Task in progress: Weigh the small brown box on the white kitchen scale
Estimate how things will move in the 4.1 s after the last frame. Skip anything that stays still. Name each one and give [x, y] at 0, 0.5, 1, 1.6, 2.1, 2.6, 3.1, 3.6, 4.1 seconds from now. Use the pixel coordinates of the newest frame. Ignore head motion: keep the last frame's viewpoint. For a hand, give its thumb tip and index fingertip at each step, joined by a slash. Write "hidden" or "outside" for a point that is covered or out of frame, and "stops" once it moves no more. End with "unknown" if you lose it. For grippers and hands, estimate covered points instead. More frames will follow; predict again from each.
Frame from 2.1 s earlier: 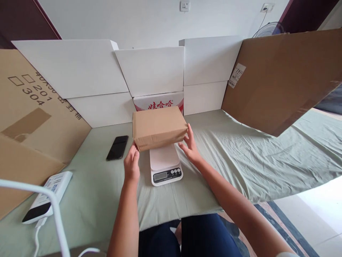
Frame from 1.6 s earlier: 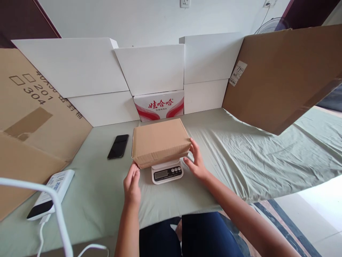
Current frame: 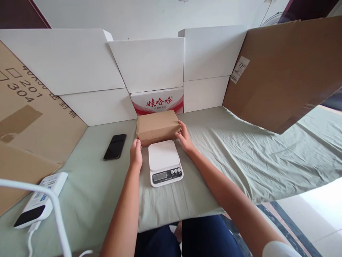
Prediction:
small brown cardboard box: [158, 127] [158, 127] [157, 121] [160, 143] [161, 143] [161, 141] [161, 123] [160, 127] [159, 124]
right hand: [175, 131]/[177, 120] [177, 133]/[180, 121] [178, 137]/[182, 120] [187, 158]/[189, 138] [193, 152]/[196, 133] [190, 151]/[190, 132] [179, 130]/[181, 118] [180, 130]/[185, 118] [176, 134]/[181, 118]

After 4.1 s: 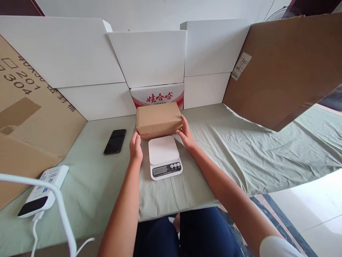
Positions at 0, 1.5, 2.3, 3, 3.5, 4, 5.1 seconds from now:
small brown cardboard box: [159, 120] [160, 138] [159, 122] [159, 122] [159, 130] [161, 138] [159, 119]
left hand: [138, 134]/[142, 129] [129, 167]/[132, 152] [136, 133]/[140, 130] [138, 133]/[140, 129] [131, 161]/[132, 146] [133, 168]/[134, 152] unknown
right hand: [176, 129]/[181, 114] [188, 149]/[189, 130] [176, 125]/[177, 115] [176, 127]/[179, 115] [186, 148]/[189, 127] [188, 152]/[190, 132] [179, 122]/[180, 111]

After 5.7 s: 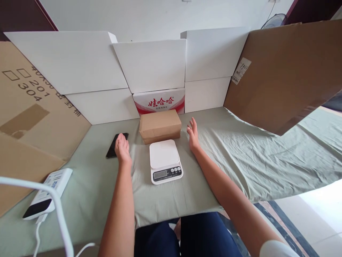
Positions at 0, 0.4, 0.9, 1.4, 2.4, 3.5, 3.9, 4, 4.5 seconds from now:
small brown cardboard box: [160, 126] [160, 126] [160, 126] [160, 127] [160, 130] [162, 142] [162, 142] [162, 142] [157, 109]
left hand: [118, 139]/[120, 132] [126, 137]/[128, 131] [129, 137]/[132, 131] [137, 137]/[141, 132] [137, 159]/[137, 143] [134, 174]/[133, 157] [134, 172]/[133, 155] [136, 172]/[136, 156] [131, 134]/[135, 127]
right hand: [187, 127]/[192, 117] [186, 128]/[188, 119] [185, 128]/[185, 120] [180, 130]/[180, 120] [184, 146]/[188, 128] [191, 153]/[191, 135] [190, 154]/[190, 135] [189, 153]/[190, 135] [183, 127]/[186, 109]

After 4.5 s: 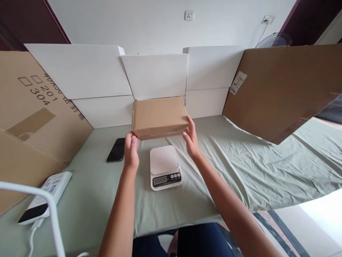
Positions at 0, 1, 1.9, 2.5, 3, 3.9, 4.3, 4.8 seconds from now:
small brown cardboard box: [160, 118] [162, 132] [161, 147] [160, 149] [160, 149] [160, 129] [160, 133] [159, 133]
right hand: [184, 135]/[186, 118] [175, 138]/[181, 126] [185, 158]/[188, 141] [188, 156]/[191, 140] [188, 156]/[189, 140] [176, 138]/[179, 126] [183, 135]/[189, 125] [174, 139]/[178, 127]

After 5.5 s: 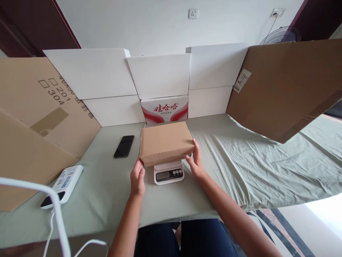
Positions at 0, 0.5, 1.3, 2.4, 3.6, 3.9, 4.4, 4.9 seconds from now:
small brown cardboard box: [166, 143] [166, 144] [163, 122] [163, 131] [165, 144] [165, 144] [165, 144] [165, 134]
left hand: [143, 167]/[144, 154] [140, 166]/[137, 151] unknown
right hand: [186, 156]/[192, 140] [194, 151]/[199, 136] [184, 135]/[185, 121] [180, 135]/[182, 125] [188, 153]/[190, 139] [189, 152]/[190, 138] [189, 151]/[190, 137] [188, 142]/[190, 129]

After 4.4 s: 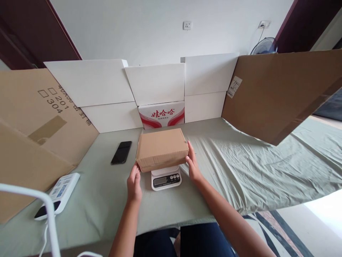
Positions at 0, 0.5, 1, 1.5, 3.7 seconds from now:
small brown cardboard box: [161, 149] [162, 139] [161, 134] stops
left hand: [137, 171]/[138, 160] [137, 158]/[140, 149] [143, 144]/[146, 141] [137, 144]/[140, 140] unknown
right hand: [186, 155]/[186, 141] [184, 147]/[185, 134] [175, 142]/[178, 128] [177, 139]/[182, 128] [177, 139]/[178, 130]

